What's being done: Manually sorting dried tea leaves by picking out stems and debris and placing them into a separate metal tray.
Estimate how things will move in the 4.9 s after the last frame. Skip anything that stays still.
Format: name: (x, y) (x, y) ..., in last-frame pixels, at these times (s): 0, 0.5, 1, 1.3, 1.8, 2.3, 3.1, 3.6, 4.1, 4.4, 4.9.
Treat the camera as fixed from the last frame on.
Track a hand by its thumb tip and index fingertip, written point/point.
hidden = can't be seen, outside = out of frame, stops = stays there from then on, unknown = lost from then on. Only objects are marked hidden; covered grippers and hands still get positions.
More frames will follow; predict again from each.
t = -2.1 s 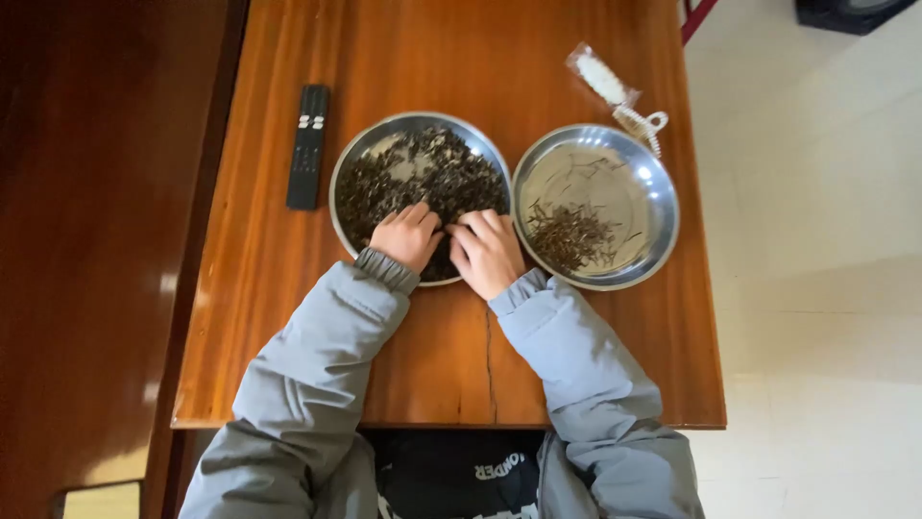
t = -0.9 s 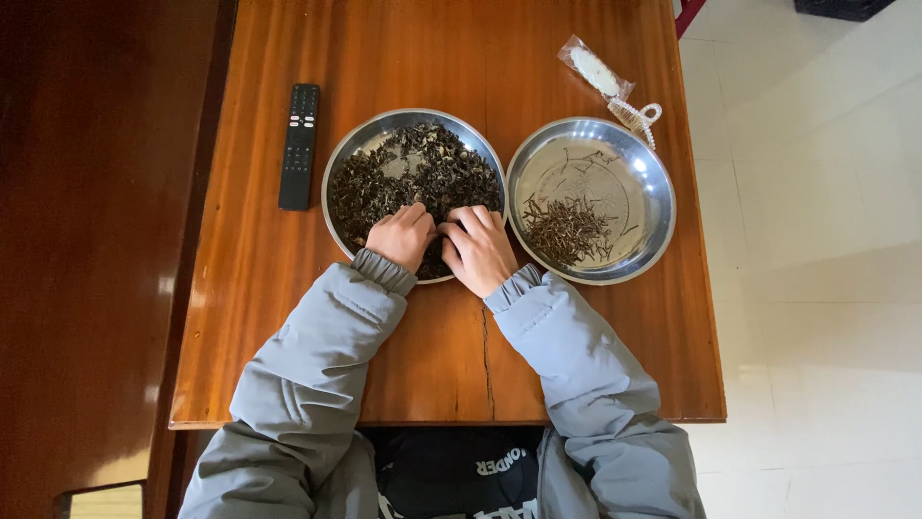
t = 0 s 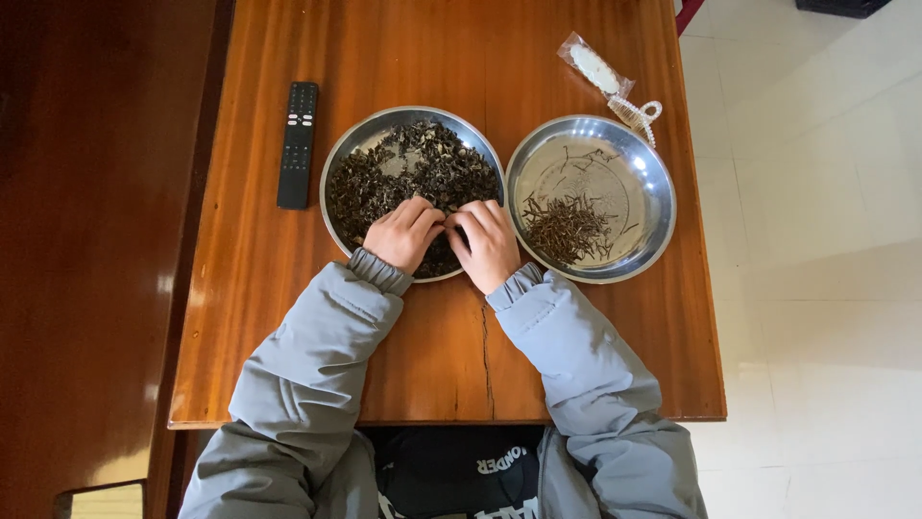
dried tea stem: (445, 221) (451, 220) (572, 198) hidden hidden hidden hidden hidden hidden hidden hidden
dried tea stem: hidden hidden hidden hidden hidden hidden (458, 244) (489, 227) hidden hidden hidden
left hand: (444, 220)/(436, 218) (425, 207)/(409, 219) (416, 247)/(385, 226) (408, 259)/(391, 230) (412, 241)/(399, 227) (440, 228)/(432, 229) (462, 246)/(455, 236) (459, 233)/(450, 228) (440, 217)/(441, 218) (437, 217)/(440, 226) (442, 225)/(440, 225)
right hand: (451, 224)/(450, 227) (453, 219)/(455, 222) (579, 195)/(578, 204) (500, 216)/(496, 227) (461, 249)/(464, 250) (462, 248)/(463, 251) (458, 251)/(466, 244) (495, 222)/(496, 229) (514, 210)/(516, 208) (486, 230)/(486, 227) (485, 239)/(485, 236)

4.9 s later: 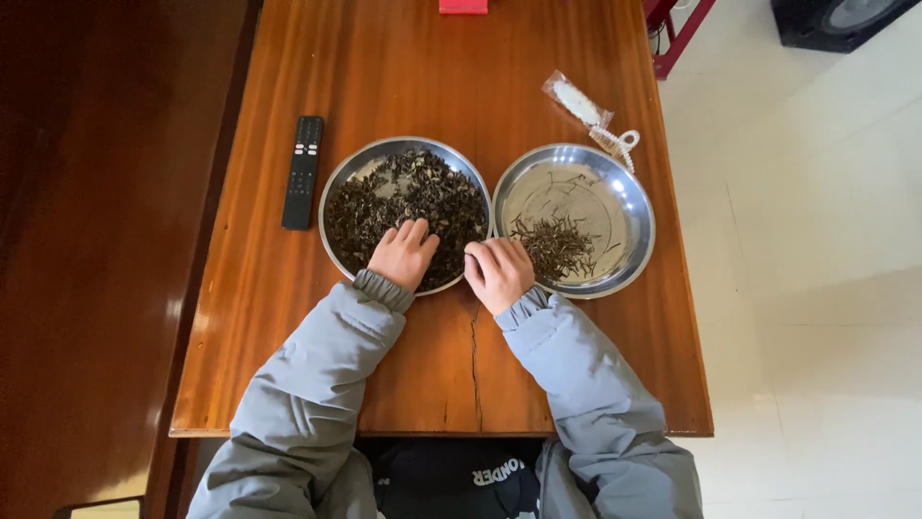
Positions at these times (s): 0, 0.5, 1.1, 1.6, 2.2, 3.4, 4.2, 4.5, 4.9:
left hand: (432, 244)/(430, 243) (452, 258)/(441, 262) (357, 245)/(335, 214) (340, 258)/(326, 222) (369, 196)/(359, 192) (358, 184)/(359, 188) (405, 184)/(391, 179) (402, 172)/(397, 176) (407, 169)/(409, 170)
right hand: (469, 253)/(468, 252) (457, 259)/(456, 252) (573, 241)/(581, 240) (619, 264)/(634, 235) (603, 233)/(620, 211) (489, 175)/(488, 152) (475, 180)/(472, 161) (462, 184)/(460, 167) (447, 187)/(447, 172)

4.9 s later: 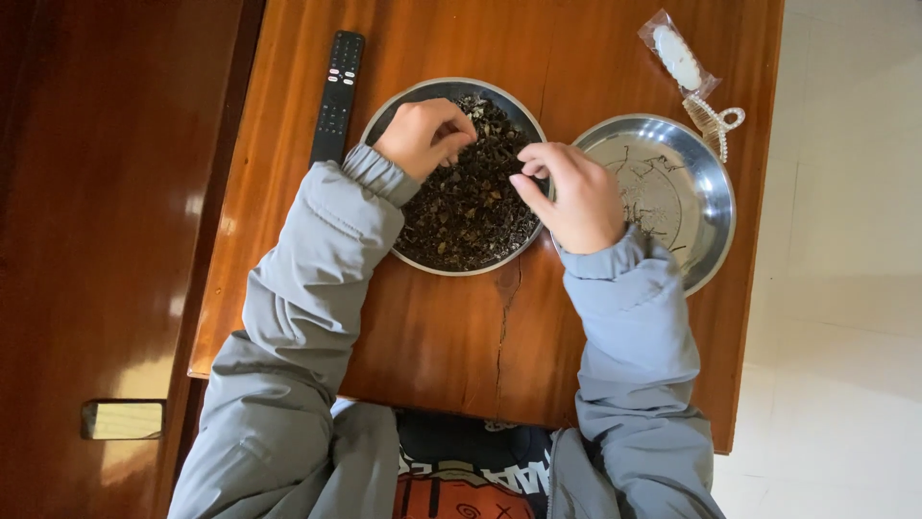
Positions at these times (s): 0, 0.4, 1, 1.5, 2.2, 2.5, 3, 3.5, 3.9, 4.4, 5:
dried tea stem: (474, 140) (500, 165) (496, 163) (515, 163) (624, 185) hidden hidden hidden hidden hidden hidden
left hand: (469, 133)/(472, 134) (499, 157)/(500, 151) (488, 149)/(489, 144) (505, 160)/(512, 149) (435, 135)/(428, 132) (423, 168)/(414, 140) (401, 133)/(394, 141) (425, 166)/(429, 157) (438, 189)/(434, 185) (456, 208)/(447, 204) (454, 207)/(443, 206)
right hand: (518, 173)/(523, 154) (499, 168)/(507, 168) (493, 180)/(504, 182) (512, 168)/(518, 169) (624, 185)/(636, 183) (610, 182)/(627, 177) (579, 190)/(590, 178) (550, 244)/(553, 229) (534, 310)/(535, 307) (513, 300)/(510, 301) (500, 297)/(499, 300)

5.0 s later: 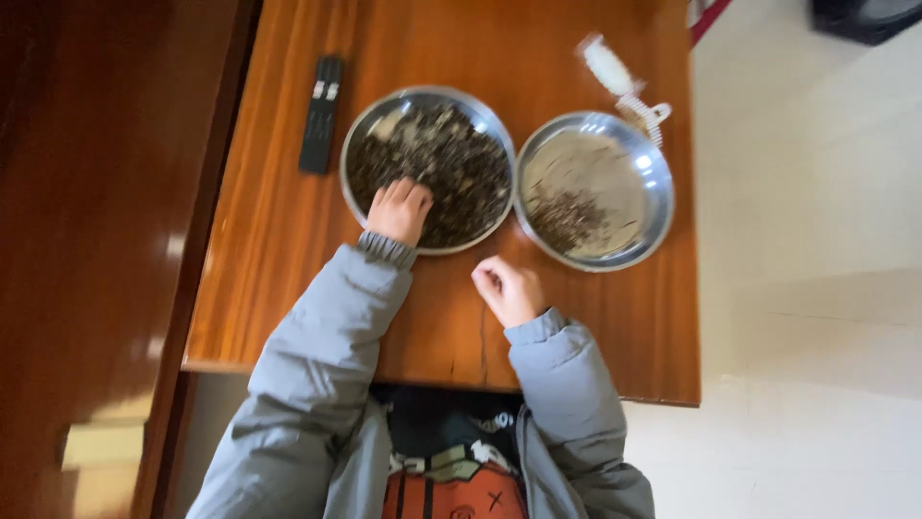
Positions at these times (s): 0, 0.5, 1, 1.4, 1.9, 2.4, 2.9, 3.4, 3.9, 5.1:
left hand: (432, 202)/(422, 201) (429, 191)/(415, 197) (424, 191)/(418, 191) (426, 191)/(419, 191) (428, 196)/(421, 195) (425, 194)/(418, 197) (428, 193)/(418, 188) (425, 204)/(414, 186) (401, 148)/(394, 132) (400, 152)/(392, 143)
right hand: (479, 271)/(478, 274) (476, 229)/(477, 230) (429, 178)/(429, 169) (429, 172)/(439, 173) (444, 172)/(439, 175) (452, 181)/(437, 169) (455, 193)/(435, 172) (460, 193)/(437, 175) (448, 192)/(449, 174) (462, 218)/(465, 216)

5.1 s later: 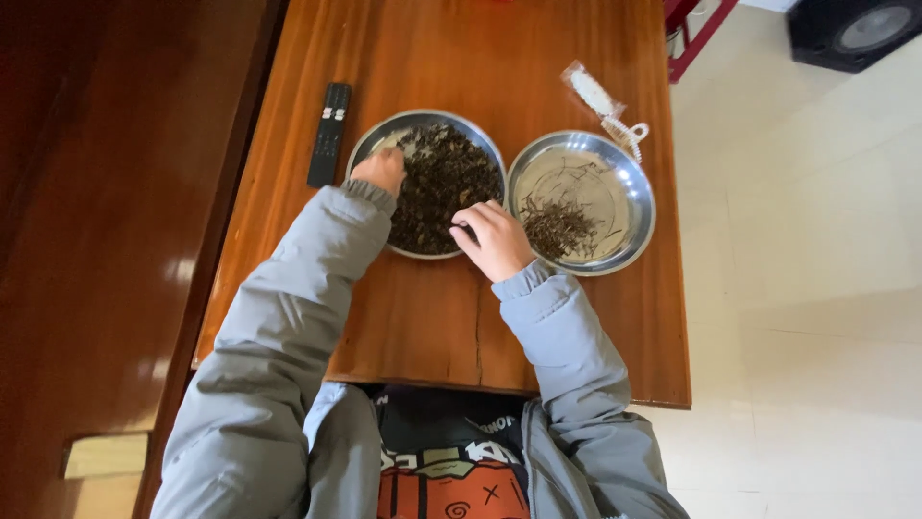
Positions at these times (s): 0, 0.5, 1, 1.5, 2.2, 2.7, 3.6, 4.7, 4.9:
left hand: (400, 173)/(393, 165) (391, 147)/(378, 156) (389, 152)/(389, 156) (399, 182)/(409, 184) (460, 220)/(450, 221) (467, 243)/(450, 245) (459, 219)/(449, 212) (445, 222)/(440, 224) (444, 223)/(444, 223)
right hand: (455, 226)/(458, 224) (456, 234)/(462, 227) (456, 231)/(457, 226) (454, 229)/(456, 228) (466, 217)/(467, 216) (524, 239)/(535, 239) (488, 253)/(492, 257) stops

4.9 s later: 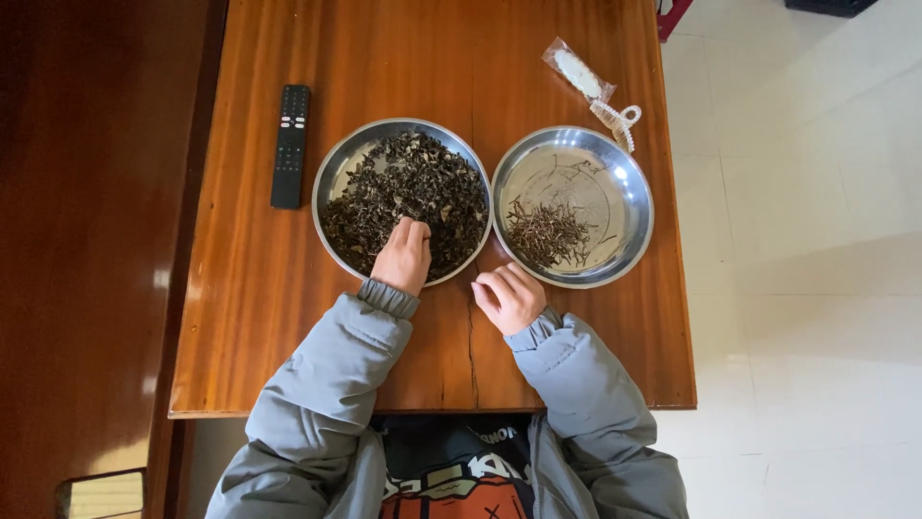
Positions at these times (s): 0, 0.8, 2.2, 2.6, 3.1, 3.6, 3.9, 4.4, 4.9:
left hand: (424, 238)/(424, 239) (477, 283)/(464, 287) (526, 403)/(521, 373) (354, 516)/outside outside (101, 501)/(119, 504) (383, 456)/(385, 431) (529, 481)/(504, 473) (406, 438)/(393, 447)
right hand: (476, 281)/(479, 283) (471, 282)/(473, 285) (493, 318)/(488, 325) outside unknown

